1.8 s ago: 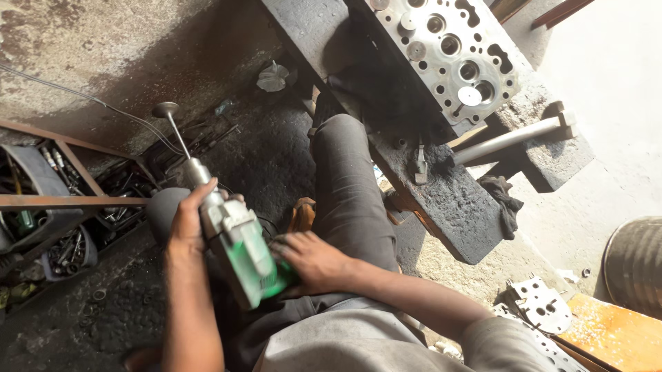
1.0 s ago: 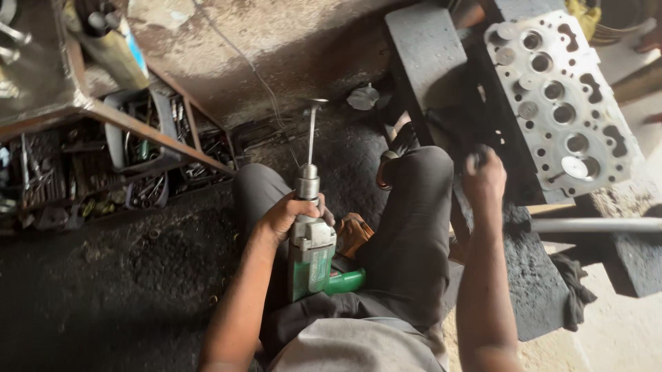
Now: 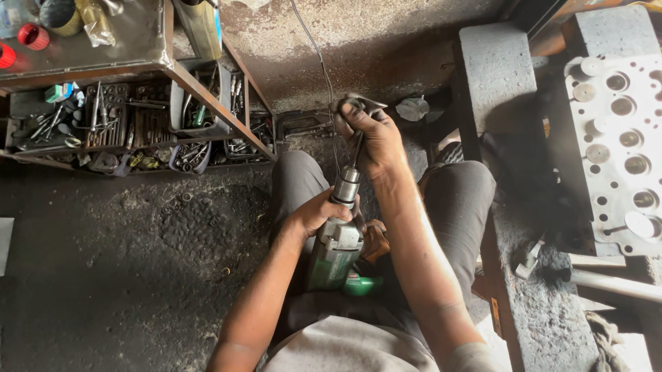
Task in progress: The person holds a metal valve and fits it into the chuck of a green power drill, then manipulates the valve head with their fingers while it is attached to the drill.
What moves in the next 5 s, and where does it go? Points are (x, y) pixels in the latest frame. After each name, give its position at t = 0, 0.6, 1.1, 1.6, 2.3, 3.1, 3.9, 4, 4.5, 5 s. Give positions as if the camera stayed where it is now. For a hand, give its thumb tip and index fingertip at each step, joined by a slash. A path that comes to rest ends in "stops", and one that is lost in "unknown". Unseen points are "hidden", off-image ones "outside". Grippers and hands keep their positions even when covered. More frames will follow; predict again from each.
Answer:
left hand: (347, 216)/(356, 212) (349, 214)/(356, 208) (351, 215)/(360, 208) (350, 215)/(357, 207) (349, 215)/(358, 204) (344, 228)/(339, 206) (424, 125)/(407, 85) (432, 113)/(414, 72) (460, 92)/(444, 45) (443, 126)/(427, 76)
right hand: (349, 107)/(350, 98) (354, 104)/(352, 105) (357, 102)/(354, 104) (360, 101)/(354, 103) (358, 98)/(351, 104) (350, 209)/(338, 207) (346, 262)/(330, 227) stops

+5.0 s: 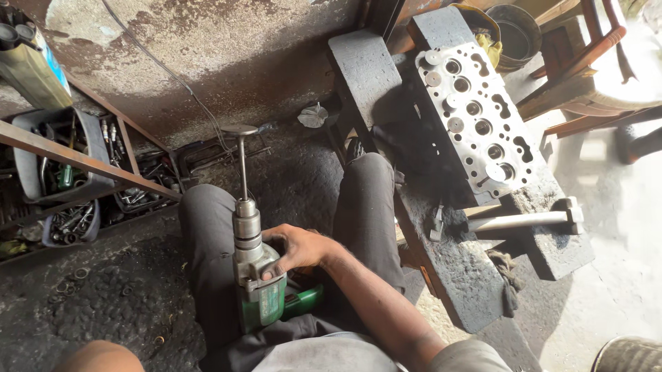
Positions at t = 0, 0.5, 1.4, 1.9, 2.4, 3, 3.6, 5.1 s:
metal engine valve: (242, 156) (255, 156) (249, 152) (248, 154) (248, 161) (253, 162) stops
small metal scraping tool with ring end: hidden hidden (274, 122) (252, 127) (231, 141) (229, 135) (234, 135) (241, 134)
left hand: (309, 131)/(282, 88) (206, 218)/(184, 188) (275, 235)/(268, 220) (274, 233)/(268, 221) (277, 235)/(268, 228) (278, 235)/(270, 225) stops
right hand: (267, 281)/(246, 251) (274, 277)/(262, 240) (268, 125)/(266, 116) (254, 137)/(245, 120) (234, 145)/(220, 135) (229, 131)/(221, 131) (235, 132)/(230, 133) (242, 130)/(236, 134)

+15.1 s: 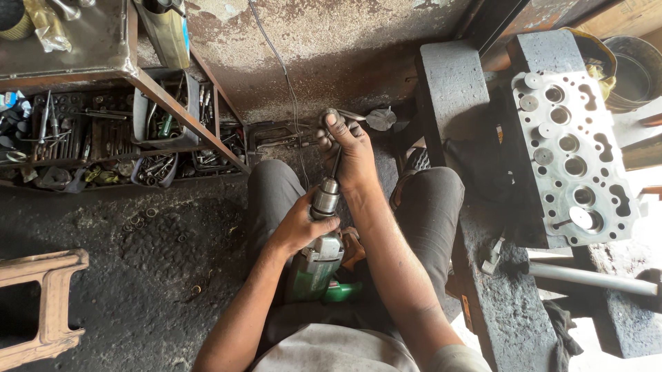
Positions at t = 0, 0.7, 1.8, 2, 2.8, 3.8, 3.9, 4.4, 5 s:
right hand: (333, 118)/(331, 116) (334, 117)/(331, 118) (334, 117)/(331, 119) (332, 119)/(329, 118) (332, 118)/(330, 118) (331, 116)/(322, 124) (329, 116)/(318, 122) (335, 114)/(325, 123) (337, 115)/(327, 123)

